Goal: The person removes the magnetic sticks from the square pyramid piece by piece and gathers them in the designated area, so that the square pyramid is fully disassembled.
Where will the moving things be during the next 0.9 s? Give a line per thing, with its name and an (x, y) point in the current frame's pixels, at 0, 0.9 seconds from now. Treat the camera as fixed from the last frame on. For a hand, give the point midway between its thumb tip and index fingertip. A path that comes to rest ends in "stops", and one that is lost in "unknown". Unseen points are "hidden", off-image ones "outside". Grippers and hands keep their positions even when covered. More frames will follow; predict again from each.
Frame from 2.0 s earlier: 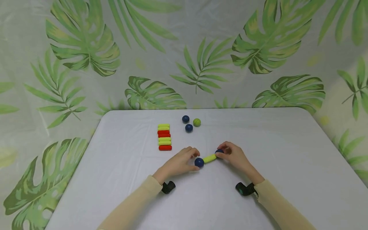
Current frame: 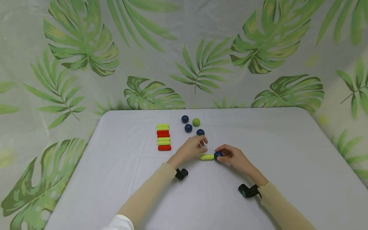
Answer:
yellow magnetic stick: (207, 157) (172, 152)
dark blue magnetic ball: (218, 155) (215, 141)
left hand: (209, 145) (177, 153)
right hand: (218, 154) (217, 138)

